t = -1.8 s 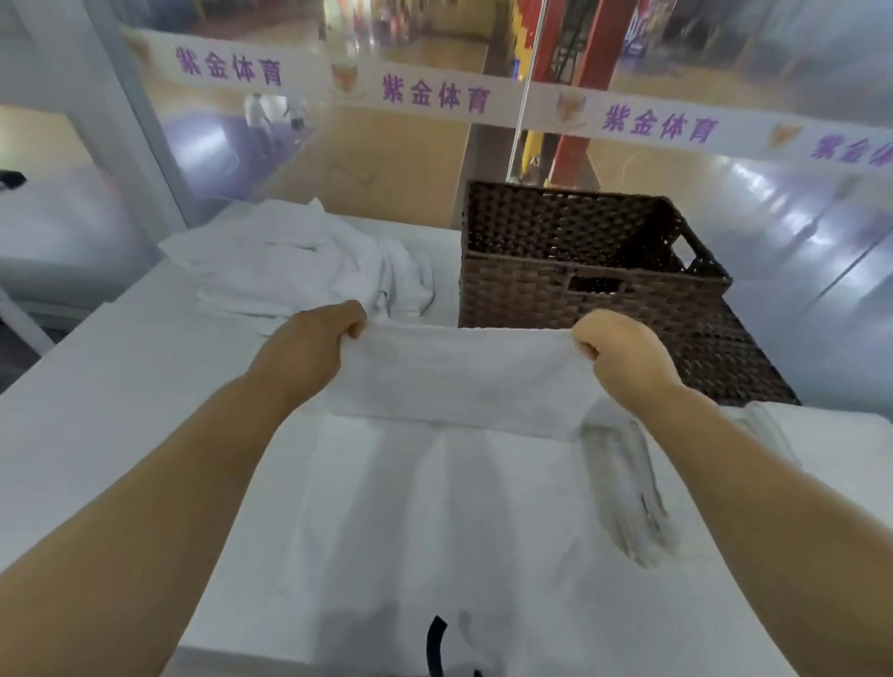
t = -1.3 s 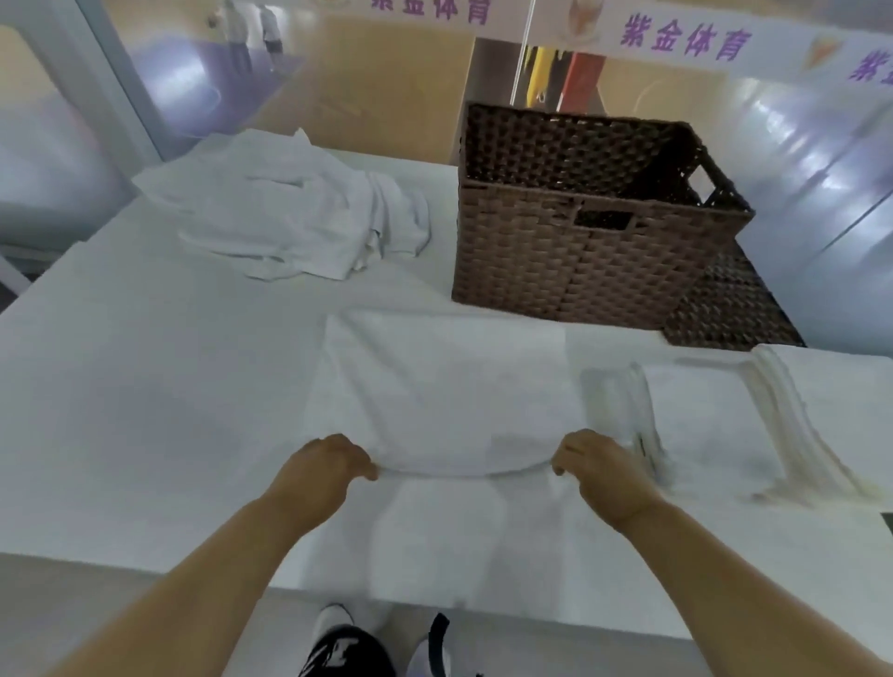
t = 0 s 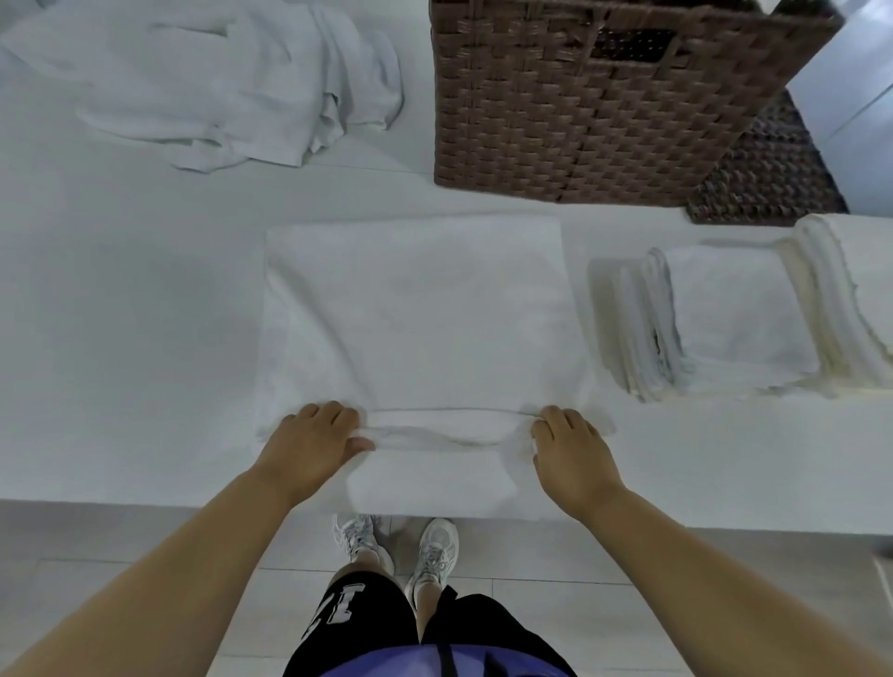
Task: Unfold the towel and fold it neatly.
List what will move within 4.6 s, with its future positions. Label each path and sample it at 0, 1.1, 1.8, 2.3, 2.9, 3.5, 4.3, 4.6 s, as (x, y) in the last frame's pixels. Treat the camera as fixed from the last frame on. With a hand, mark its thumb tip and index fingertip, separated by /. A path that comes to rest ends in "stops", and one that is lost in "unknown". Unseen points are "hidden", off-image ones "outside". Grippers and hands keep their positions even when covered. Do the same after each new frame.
plain white towel: (426, 332) (414, 136) (264, 458) (307, 103) (346, 430) (360, 391) (386, 362) (386, 362)
left hand: (380, 434)/(338, 437) outside outside outside (179, 485)/(193, 493) (209, 326)/(233, 320) (285, 287)/(287, 296) (299, 298)/(303, 273)
right hand: (556, 472)/(550, 452) outside (694, 275)/(689, 163) outside (515, 503)/(509, 513) (536, 355)/(519, 351) (491, 294)/(498, 305) (494, 306)/(494, 294)

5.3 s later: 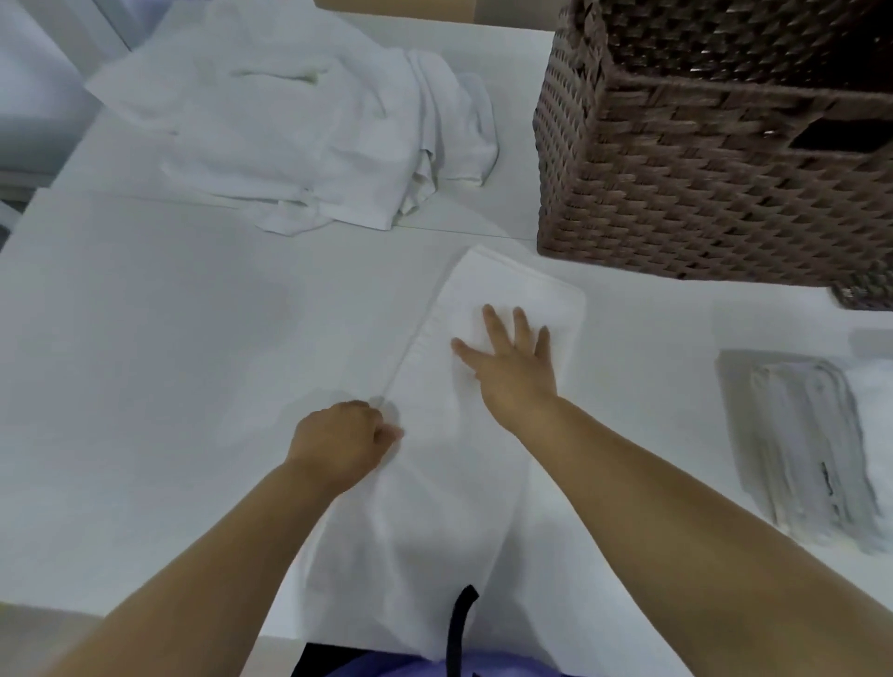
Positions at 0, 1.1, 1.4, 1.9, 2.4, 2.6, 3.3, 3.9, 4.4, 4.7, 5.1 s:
plain white towel: (446, 447) (449, 473) (453, 519) (497, 597) (514, 518) (513, 512) (536, 515) (787, 468) outside outside outside
left hand: (395, 420)/(371, 444) (386, 437)/(387, 414) (380, 513)/(370, 477) (415, 529)/(403, 494) (463, 522)/(449, 466) (459, 527)/(451, 470) (499, 525)/(474, 474) (798, 501)/(831, 475) outside outside (794, 371)/(762, 348)
right hand: (500, 375)/(457, 333) (516, 485)/(534, 417) (530, 528)/(545, 488) (617, 547)/(659, 490) (580, 543)/(605, 484) (574, 550)/(596, 490) (614, 558)/(631, 500) outside outside outside outside

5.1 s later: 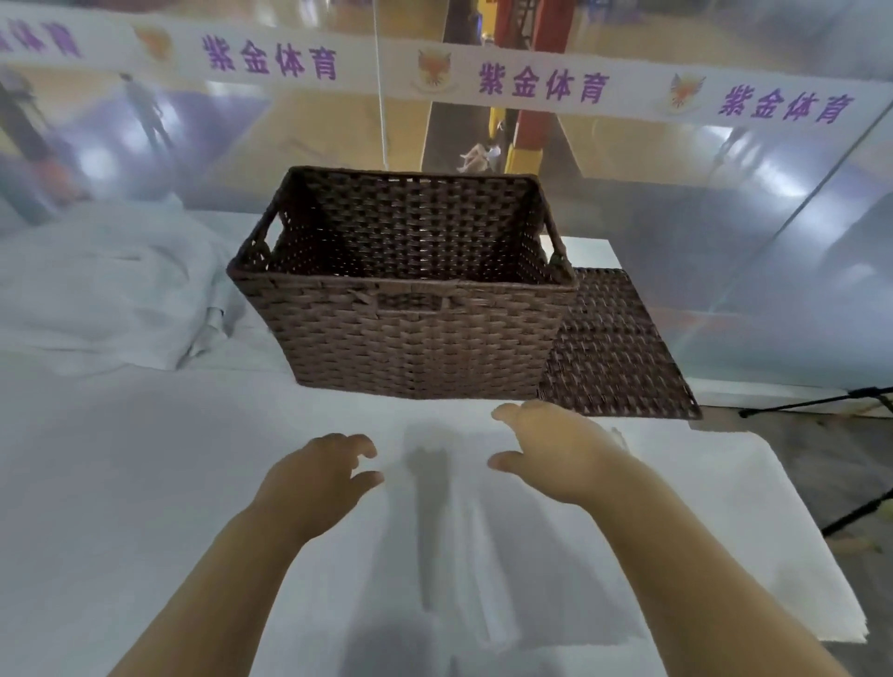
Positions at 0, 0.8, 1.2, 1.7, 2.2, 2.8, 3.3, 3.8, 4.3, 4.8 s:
white towel with blue label: (230, 300) (230, 300) (230, 300) (219, 284) (207, 375) (161, 450) (151, 489) (202, 501) (175, 553) (149, 641)
left hand: (380, 469)/(374, 452) (67, 404)/(78, 392) (113, 344)/(122, 311) (92, 357)/(102, 343) (78, 420)/(125, 408) (102, 470)/(128, 419) (122, 446)/(143, 401) (134, 399)/(166, 366) (180, 487)/(186, 450) (102, 577)/(142, 512)
right hand: (482, 447)/(488, 401) (170, 382)/(196, 369) (182, 308)/(196, 264) (220, 334)/(230, 318) (218, 445)/(208, 435) (184, 493)/(218, 460) (206, 430)/(210, 402) (275, 515)/(272, 485) (228, 597)/(226, 561) (275, 611)/(323, 592)

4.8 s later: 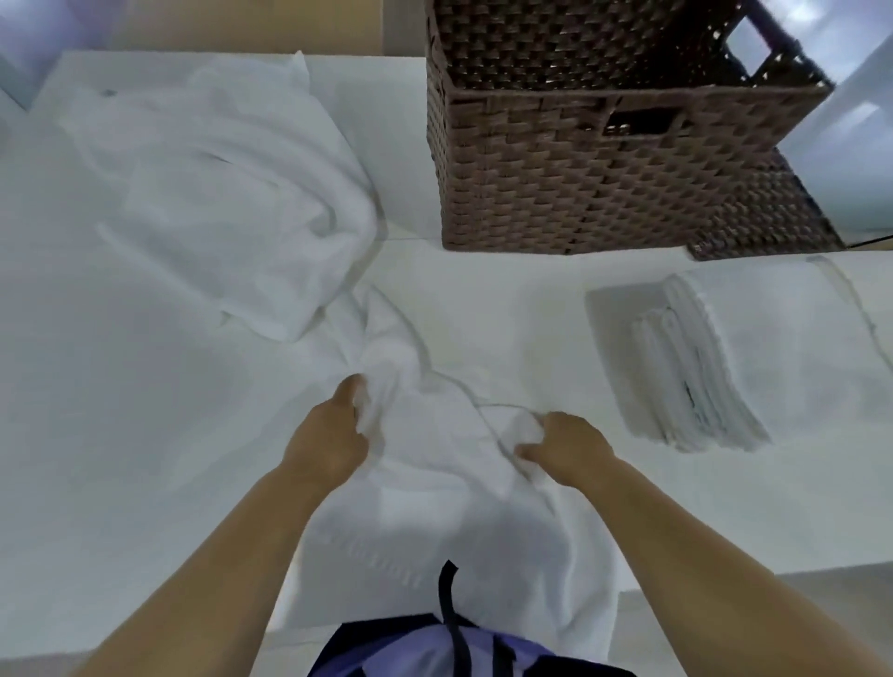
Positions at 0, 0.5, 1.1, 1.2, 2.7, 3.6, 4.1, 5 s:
white towel with blue label: (446, 475) (462, 354) (451, 384) (453, 385) (363, 367) (416, 477) (419, 463) (416, 451)
left hand: (356, 434)/(361, 379) (326, 469)/(333, 419) (350, 399)/(348, 428) (343, 394)/(339, 421) outside (133, 444)/(133, 448) (214, 356)/(202, 339) (309, 588)/(315, 538)
right hand: (512, 447)/(539, 430) (593, 368)/(615, 365) (571, 399)/(583, 411) (577, 388)/(590, 393) (822, 320)/(869, 360) (627, 430)/(646, 437) (588, 352)/(596, 346) (506, 578)/(503, 525)

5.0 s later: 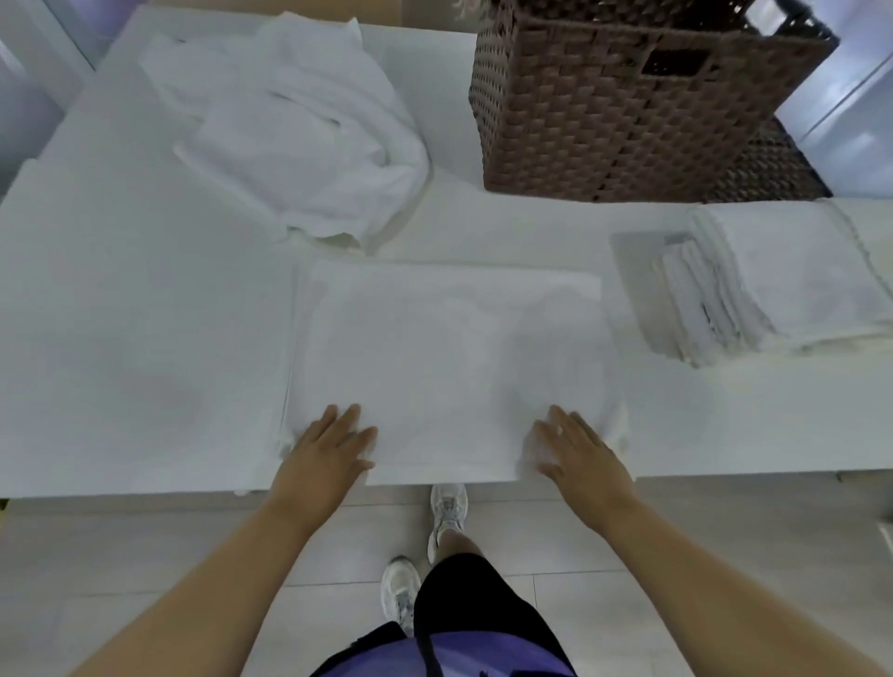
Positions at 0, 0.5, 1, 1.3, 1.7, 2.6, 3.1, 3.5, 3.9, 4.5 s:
white towel with blue label: (453, 366) (452, 378) (448, 381) (448, 399) (454, 363) (461, 352) (471, 349) (483, 342) (479, 366) (488, 415)
left hand: (368, 453)/(372, 417) (335, 519)/(347, 469) (294, 475)/(318, 442) (312, 449)/(321, 457) (308, 324)/(326, 316) (388, 322)/(393, 295) (438, 328)/(419, 338) (455, 314)/(433, 308) (446, 338)/(429, 345) (452, 387)/(444, 314)
right hand: (540, 459)/(537, 418) (574, 509)/(555, 462) (604, 471)/(573, 448) (592, 449)/(592, 465) (588, 318)/(572, 323) (543, 334)/(546, 318) (534, 297)/(508, 269) (523, 338)/(555, 314) (509, 362)/(520, 366) (531, 394)/(552, 318)

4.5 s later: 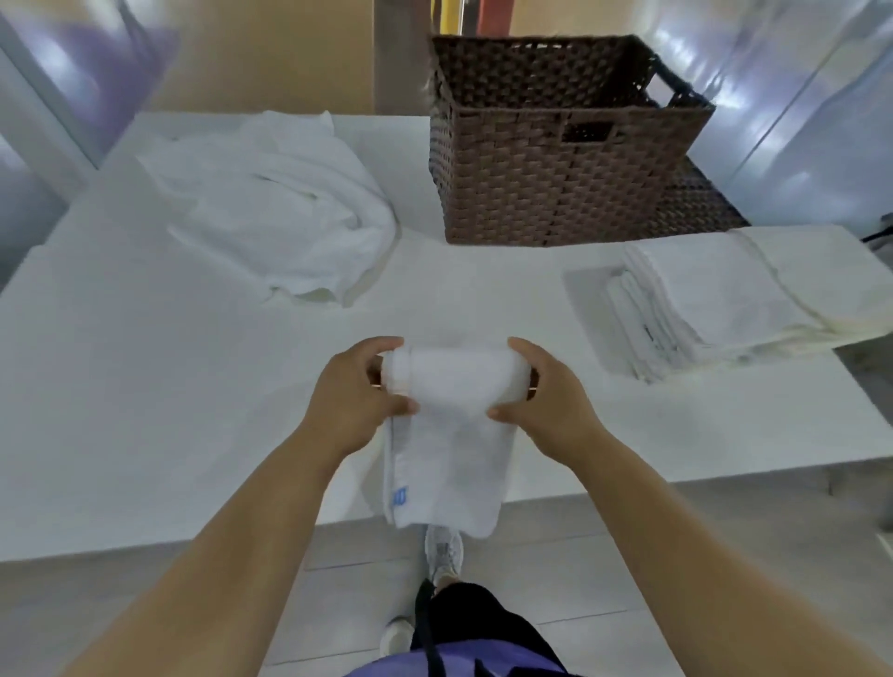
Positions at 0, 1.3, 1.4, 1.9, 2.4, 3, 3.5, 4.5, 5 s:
white towel with blue label: (452, 433) (497, 427) (502, 416) (560, 362) (580, 347) stops
white towel with grey label: (279, 205) (279, 205) (279, 205) (279, 205) (279, 205) (294, 218) (297, 245) (295, 365) (295, 365)
left hand: (418, 409)/(407, 347) (464, 417)/(454, 400) (469, 408)/(454, 383) (524, 373)/(526, 337) (476, 335)/(469, 330) (250, 262)/(252, 258) (240, 282)/(250, 278) (208, 456)/(213, 446) (199, 311)/(191, 303)
right hand: (489, 411)/(502, 344) (533, 418)/(549, 374) (537, 408)/(553, 359) (602, 355)/(586, 326) (536, 290)/(540, 286) (358, 240)/(372, 224) (342, 306)/(338, 291) (348, 406)/(352, 401) (326, 306)/(341, 285)

